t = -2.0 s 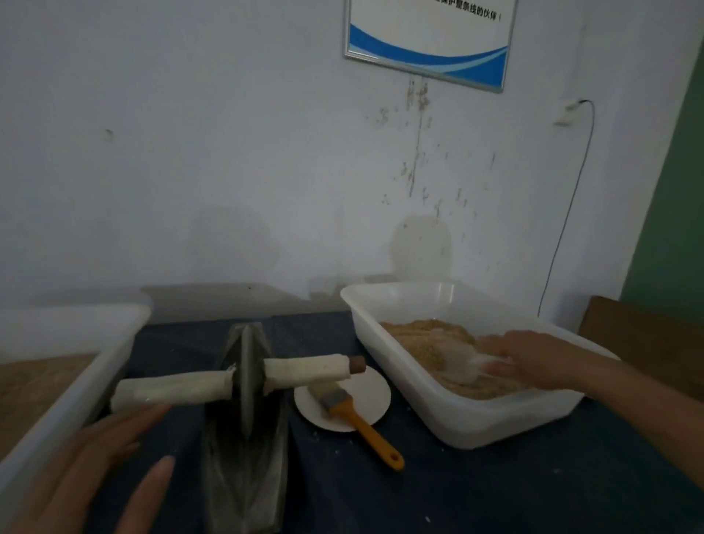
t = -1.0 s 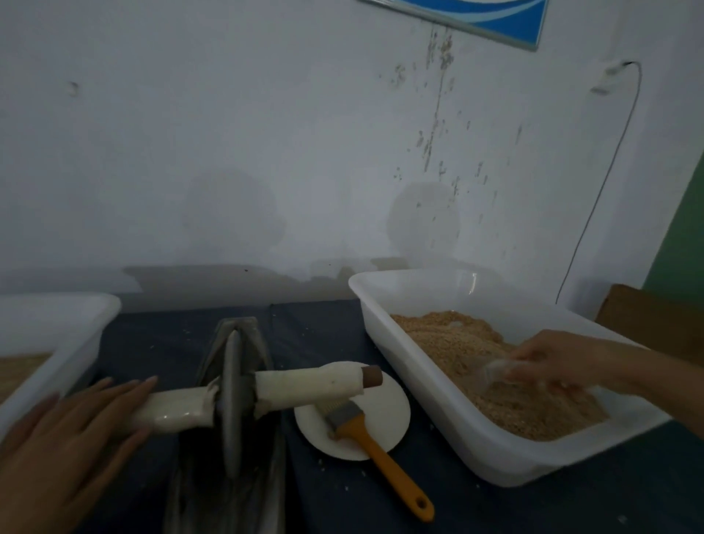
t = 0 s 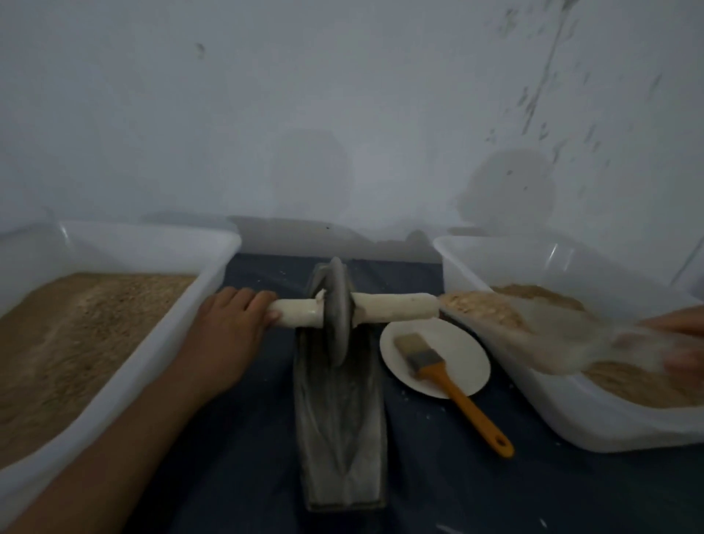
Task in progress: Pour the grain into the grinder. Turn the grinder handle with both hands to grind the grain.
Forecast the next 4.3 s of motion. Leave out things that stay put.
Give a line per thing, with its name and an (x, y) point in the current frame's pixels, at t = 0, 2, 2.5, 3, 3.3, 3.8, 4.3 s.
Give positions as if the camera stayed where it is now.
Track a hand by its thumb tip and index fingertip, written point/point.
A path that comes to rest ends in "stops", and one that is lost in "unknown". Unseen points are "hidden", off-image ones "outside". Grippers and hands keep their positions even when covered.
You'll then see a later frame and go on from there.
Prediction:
metal grinding wheel with white-wrapped handles: (338, 310) hidden (341, 327) (352, 352) (341, 336) (342, 354) (335, 313)

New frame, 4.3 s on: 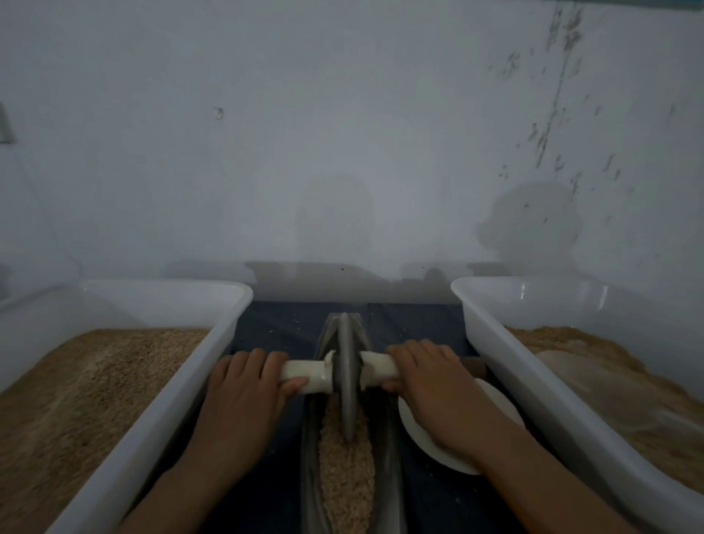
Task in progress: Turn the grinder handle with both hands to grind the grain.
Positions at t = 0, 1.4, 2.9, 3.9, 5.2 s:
metal grinding wheel with white-wrapped handles: (348, 373) (346, 404) (357, 435) (360, 421) (348, 389)
left hand: (306, 362)/(284, 374) (297, 378)/(279, 408) (298, 412)/(260, 442) (302, 435)/(280, 422) (307, 403)/(291, 389)
right hand: (379, 375)/(380, 353) (383, 406)/(380, 367) (396, 440)/(391, 408) (395, 429)/(393, 397) (404, 432)/(394, 392)

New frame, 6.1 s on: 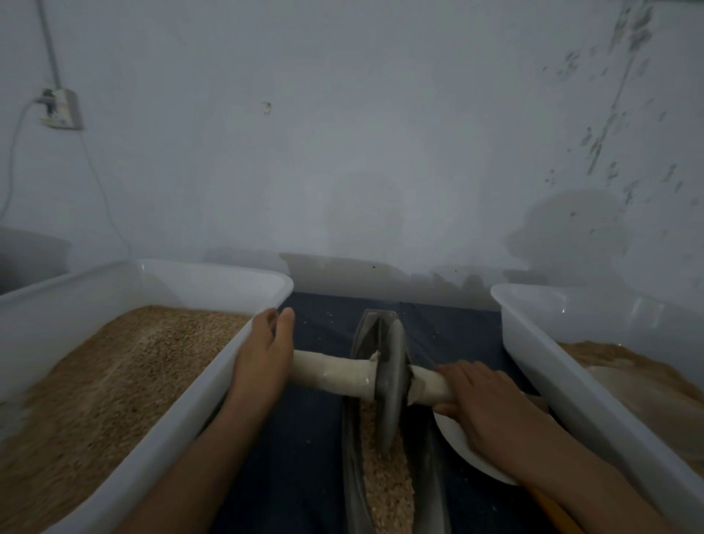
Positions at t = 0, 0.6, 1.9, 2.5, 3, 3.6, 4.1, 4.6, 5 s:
metal grinding wheel with white-wrapped handles: (392, 382) (393, 396) (385, 390) (407, 431) (389, 374) (390, 392) (398, 418) (387, 373) (395, 417)
left hand: (285, 306)/(285, 301) (330, 416)/(329, 378) (332, 395)/(322, 375) (346, 422)/(314, 421) (347, 376)/(319, 367) (347, 383)/(316, 393) (349, 413)/(319, 415) (350, 361)/(316, 377) (343, 424)/(319, 411)
right hand: (425, 390)/(417, 358) (425, 403)/(418, 373) (431, 408)/(427, 388) (441, 446)/(425, 399) (426, 389)/(420, 359) (427, 395)/(419, 369) (433, 430)/(428, 398) (423, 379)/(416, 346) (434, 427)/(424, 392)

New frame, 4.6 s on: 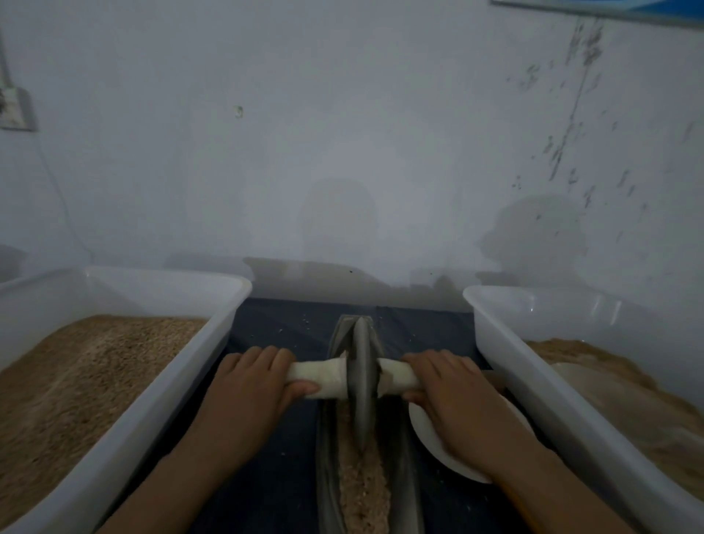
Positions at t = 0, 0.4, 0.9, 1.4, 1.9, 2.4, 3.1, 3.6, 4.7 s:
metal grinding wheel with white-wrapped handles: (363, 379) (370, 424) (365, 378) (370, 425) (369, 395) (366, 390) (367, 407) (371, 423) (369, 409)
left hand: (324, 369)/(291, 386) (315, 435)/(293, 422) (318, 387)/(289, 382) (299, 452)/(297, 415) (323, 398)/(291, 396) (325, 390)/(289, 396) (328, 420)/(287, 410) (322, 440)/(291, 423) (328, 420)/(296, 411)
right hand: (398, 383)/(391, 351) (409, 432)/(399, 397) (401, 387)/(395, 357) (409, 431)/(402, 398) (402, 404)/(394, 371) (403, 394)/(394, 357) (407, 410)/(401, 385) (410, 431)/(402, 402) (410, 411)/(404, 387)

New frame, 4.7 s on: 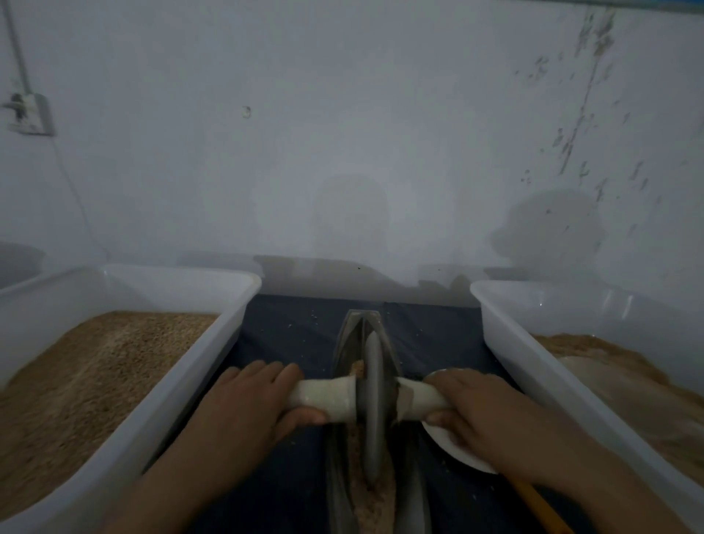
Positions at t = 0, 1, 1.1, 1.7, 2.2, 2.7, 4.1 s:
metal grinding wheel with white-wrapped handles: (374, 401) (371, 370) (372, 372) (371, 387) (375, 413) (374, 371) (374, 396)
left hand: (334, 410)/(304, 403) (328, 383)/(296, 380) (330, 390)/(297, 381) (332, 405)/(306, 374) (314, 446)/(306, 400) (327, 400)/(297, 380) (337, 418)/(310, 383)
right hand: (415, 403)/(409, 380) (410, 372)/(401, 344) (409, 378)/(401, 351) (410, 388)/(403, 365) (417, 420)/(412, 391) (409, 378)/(403, 349) (415, 396)/(412, 381)

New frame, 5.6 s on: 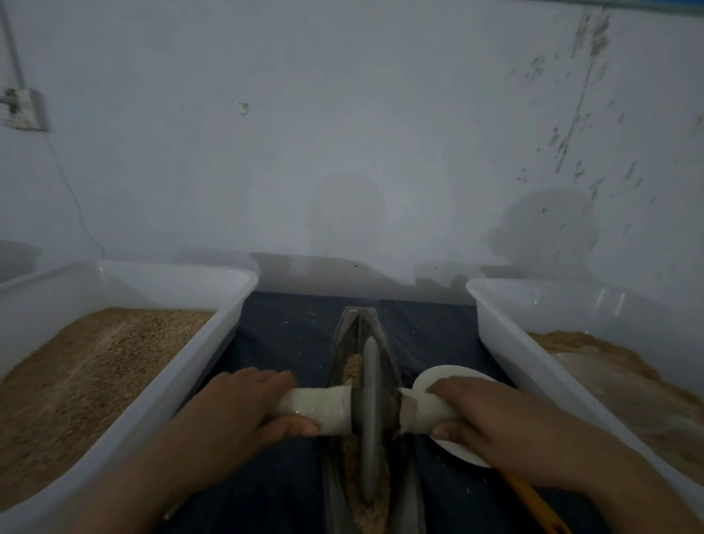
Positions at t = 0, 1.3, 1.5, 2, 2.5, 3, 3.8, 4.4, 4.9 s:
metal grinding wheel with white-wrapped handles: (372, 411) (368, 372) (374, 407) (368, 365) (364, 410) (370, 380) (369, 376) (367, 378) (374, 416)
left hand: (306, 445)/(302, 403) (326, 387)/(297, 377) (311, 433)/(300, 402) (327, 379)/(297, 373) (315, 421)/(287, 413) (331, 388)/(297, 384) (325, 396)/(292, 382) (331, 392)/(299, 380) (306, 445)/(297, 407)
right hand: (418, 416)/(416, 400) (407, 380)/(403, 353) (420, 418)/(419, 401) (410, 369)/(403, 340) (415, 408)/(411, 388) (410, 387)/(408, 364) (412, 383)/(406, 355) (411, 379)/(403, 350) (429, 426)/(422, 414)

